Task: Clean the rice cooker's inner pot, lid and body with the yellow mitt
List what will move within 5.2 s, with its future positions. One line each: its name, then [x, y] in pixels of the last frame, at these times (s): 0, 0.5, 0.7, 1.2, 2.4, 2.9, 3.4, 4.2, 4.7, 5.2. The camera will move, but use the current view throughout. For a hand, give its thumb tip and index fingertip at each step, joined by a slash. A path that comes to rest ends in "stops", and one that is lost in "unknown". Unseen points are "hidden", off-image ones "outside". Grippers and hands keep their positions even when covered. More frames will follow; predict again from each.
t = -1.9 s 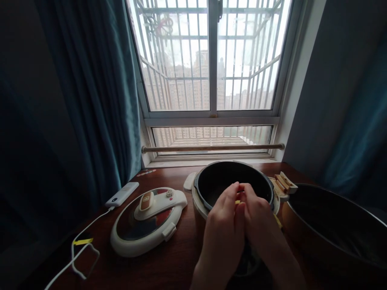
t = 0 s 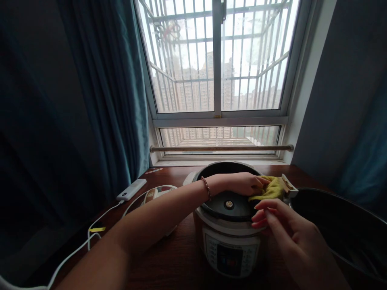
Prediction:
yellow cleaning mitt: hidden [222, 206] [212, 193] [216, 201] [243, 214] [263, 207] [268, 208] [277, 195] [279, 232] [273, 230]
right hand: [263, 210]/[254, 209] [268, 212]/[258, 212] [266, 216]/[257, 212] [259, 214]/[250, 212] [251, 219]/[246, 212] [267, 234]/[266, 231] [280, 233]/[275, 232] [283, 199]/[284, 208] [265, 245]/[259, 237] [271, 249]/[264, 251]

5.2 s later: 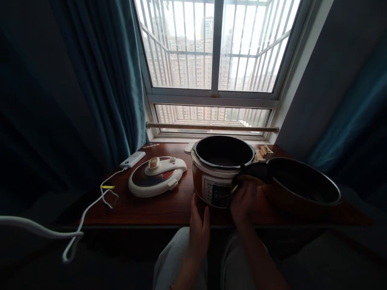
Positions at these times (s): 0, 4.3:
yellow cleaning mitt: [251, 176] [208, 171]
left hand: [205, 207]/[196, 194] [215, 176]/[219, 168]
right hand: [248, 186]/[243, 189] [226, 210]/[226, 194]

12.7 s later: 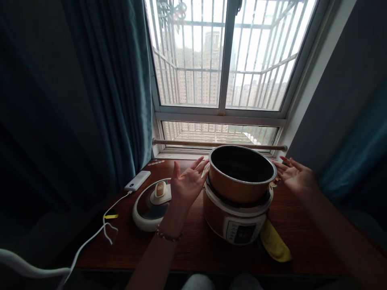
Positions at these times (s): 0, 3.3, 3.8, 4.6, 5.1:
metal inner pot: [242, 174] [234, 182] [234, 182] [234, 182] hidden
rice cooker lid: [156, 205] [164, 203] [151, 180] [236, 171] [247, 177]
left hand: [178, 160]/[203, 156] [168, 184]/[164, 182] [153, 162]/[140, 166] [231, 146]/[219, 145] [242, 154]/[232, 151]

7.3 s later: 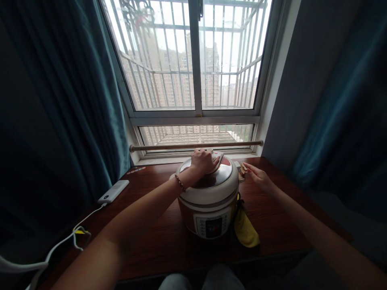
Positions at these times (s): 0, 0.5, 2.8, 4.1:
rice cooker lid: [207, 176] [207, 177] [205, 168] [205, 168]
rice cooker body: [209, 212] [209, 212] [207, 200] [206, 196]
left hand: [222, 158]/[210, 155] [219, 170]/[212, 160] [173, 166]/[178, 172] [216, 226]/[221, 219]
right hand: [246, 170]/[242, 163] [243, 164]/[240, 161] [239, 160]/[234, 161] [230, 220]/[225, 212]

